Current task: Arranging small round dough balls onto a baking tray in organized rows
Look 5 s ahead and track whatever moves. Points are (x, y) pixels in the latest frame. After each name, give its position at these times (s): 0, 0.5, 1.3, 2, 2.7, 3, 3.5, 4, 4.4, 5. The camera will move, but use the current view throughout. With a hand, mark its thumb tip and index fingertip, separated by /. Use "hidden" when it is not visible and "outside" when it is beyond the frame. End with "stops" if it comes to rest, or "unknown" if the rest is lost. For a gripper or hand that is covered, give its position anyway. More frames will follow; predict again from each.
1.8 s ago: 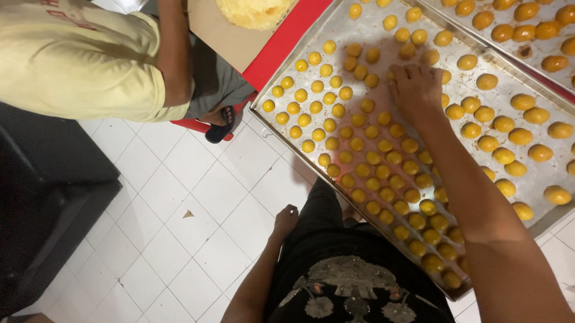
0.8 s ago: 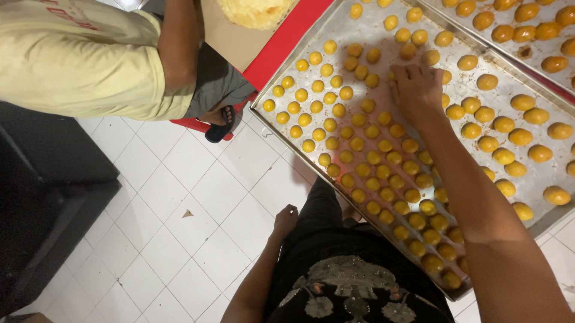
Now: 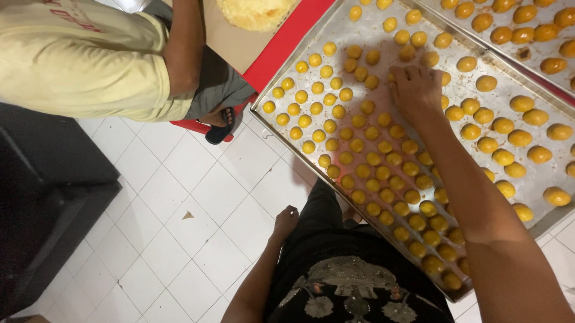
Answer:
left hand: (297, 211)/(297, 208) (297, 211)/(296, 209) (297, 211)/(296, 209) (279, 164)/(279, 164) (266, 151)/(265, 153) (265, 149)/(264, 151) (264, 147)/(263, 150) (260, 150)/(260, 152) (267, 159)/(267, 160) (280, 170)/(281, 170)
right hand: (390, 81)/(394, 71) (391, 82)/(394, 71) (390, 82)/(394, 70) (412, 75)/(424, 52) (398, 80)/(410, 58) (402, 78)/(411, 57) (403, 78)/(410, 60) (399, 80)/(403, 62) (396, 79)/(397, 55) (403, 79)/(406, 70)

